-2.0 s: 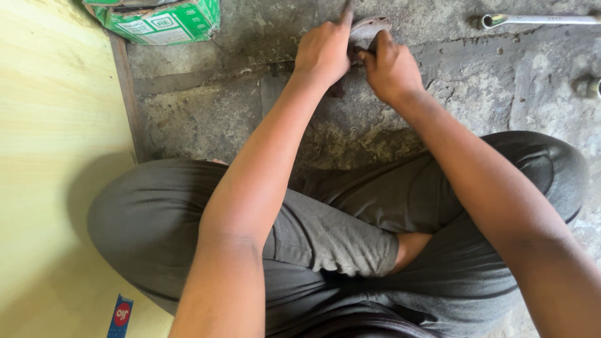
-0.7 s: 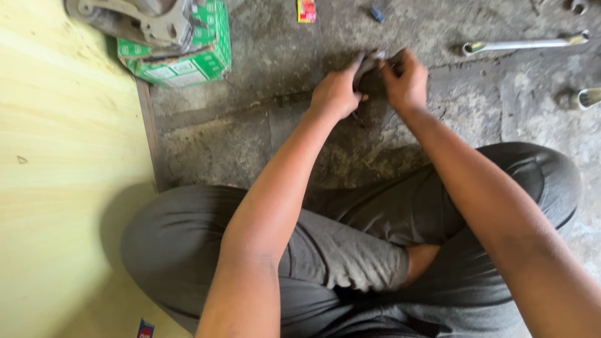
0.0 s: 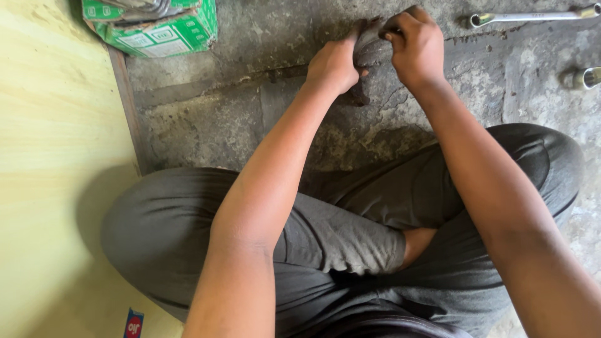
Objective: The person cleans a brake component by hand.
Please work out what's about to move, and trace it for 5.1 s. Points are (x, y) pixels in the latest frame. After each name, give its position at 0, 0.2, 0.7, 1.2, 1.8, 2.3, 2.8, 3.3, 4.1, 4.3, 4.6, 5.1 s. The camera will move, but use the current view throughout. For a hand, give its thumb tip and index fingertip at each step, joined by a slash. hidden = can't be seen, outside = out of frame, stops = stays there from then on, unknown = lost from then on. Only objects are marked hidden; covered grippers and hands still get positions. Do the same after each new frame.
small dark piece of sandpaper: (393, 30) (392, 30) (395, 26) (390, 34) (390, 37) (379, 42) (429, 19) (384, 41) (377, 37) (390, 29) (384, 29) outside
left hand: (364, 74)/(359, 19) (364, 73)/(359, 19) (363, 74)/(359, 20) (362, 74)/(357, 20) (362, 75)/(358, 20) (361, 74)/(359, 20) (363, 76)/(358, 20) (361, 75)/(357, 22) (358, 73)/(352, 24) (355, 72)/(352, 26) (356, 73)/(352, 28) (362, 72)/(341, 32)
right hand: (394, 35)/(394, 32) (387, 35)/(386, 30) (385, 34)/(390, 33) (381, 39)/(387, 37) (378, 40)/(384, 40) (381, 38)/(386, 37) (404, 24)/(414, 26) (378, 36)/(390, 38) (369, 40)/(378, 37) (370, 40)/(377, 35) (367, 42)/(375, 36) outside

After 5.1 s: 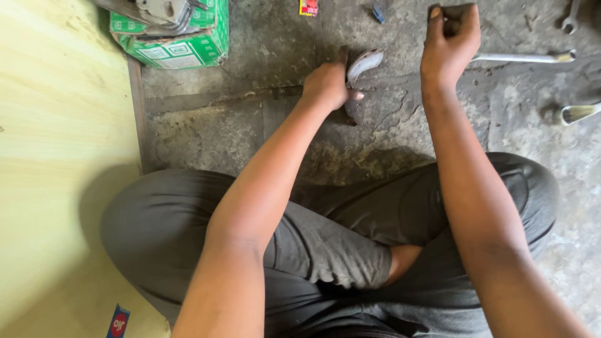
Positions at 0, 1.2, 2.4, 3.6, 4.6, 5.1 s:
curved metal brake shoe assembly: (354, 80) (337, 61) (344, 75) (345, 77) (349, 80) (350, 78)
small dark piece of sandpaper: (453, 16) (392, 34) (368, 62) (369, 63) (366, 74) (367, 68)
left hand: (363, 93)/(345, 56) (329, 56)/(325, 40) (342, 60)/(345, 52) (341, 64)/(345, 54) stops
right hand: (442, 11)/(447, 16) (385, 43)/(385, 38) (359, 64)/(368, 71) (362, 63)/(366, 67) (362, 65)/(368, 68) (358, 64)/(361, 65)

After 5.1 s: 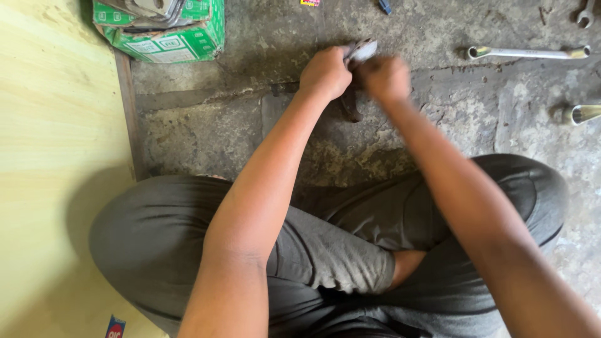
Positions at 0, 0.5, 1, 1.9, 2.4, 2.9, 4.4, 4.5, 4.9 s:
small dark piece of sandpaper: (369, 65) (383, 52) (387, 49) (382, 53) (378, 52) (362, 70) (368, 58) (380, 49) (360, 69)

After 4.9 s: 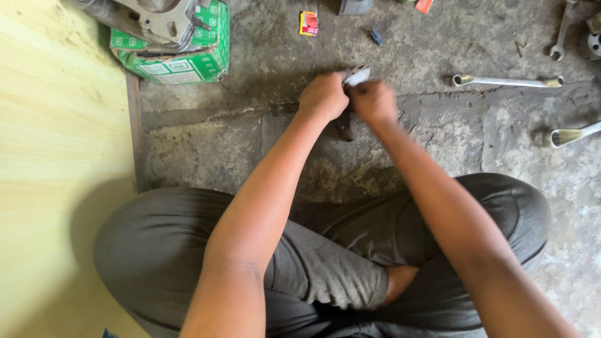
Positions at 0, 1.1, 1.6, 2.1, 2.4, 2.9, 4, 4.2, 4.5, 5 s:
small dark piece of sandpaper: (358, 90) (375, 78) (375, 85) (367, 86) (370, 82) (367, 84) (385, 66) (386, 64) (377, 82) (381, 71)
right hand: (357, 81)/(363, 80) (359, 79)/(367, 83) (359, 82)/(369, 91) (365, 77)/(374, 87) (363, 77)/(372, 89) (361, 78)/(371, 87) (380, 73)/(392, 68) (384, 71)/(395, 77) (375, 67)/(376, 89) (371, 66)/(382, 84)

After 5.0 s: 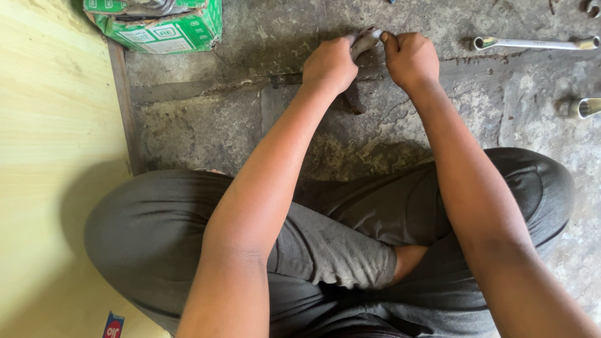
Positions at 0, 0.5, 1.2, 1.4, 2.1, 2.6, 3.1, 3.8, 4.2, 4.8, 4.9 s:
small dark piece of sandpaper: (394, 40) (382, 47) (394, 29) (396, 43) (386, 50) (389, 42) (392, 47) (383, 46) (395, 41) (407, 31) (398, 39)
right hand: (384, 34)/(394, 56) (381, 37)/(390, 59) (396, 22)/(398, 49) (384, 34)/(393, 53) (374, 48)/(389, 51) (382, 43)/(393, 51) (380, 41)/(392, 51) (381, 38)/(396, 44) (386, 35)/(399, 51) (395, 38)/(403, 28) (385, 46)/(393, 40)

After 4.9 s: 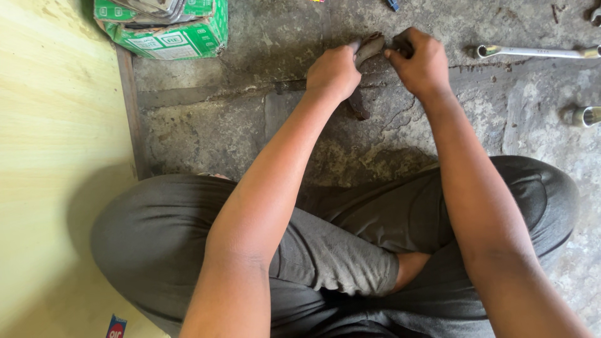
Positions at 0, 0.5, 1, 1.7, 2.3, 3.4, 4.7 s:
small dark piece of sandpaper: (402, 45) (382, 51) (415, 34) (402, 41) (420, 36) (398, 43) (433, 21)
right hand: (389, 53)/(396, 46) (385, 57)/(388, 52) (403, 37)/(411, 30) (384, 45)/(391, 49) (404, 34)/(409, 38) (385, 44)/(394, 49) (415, 19)/(420, 25)

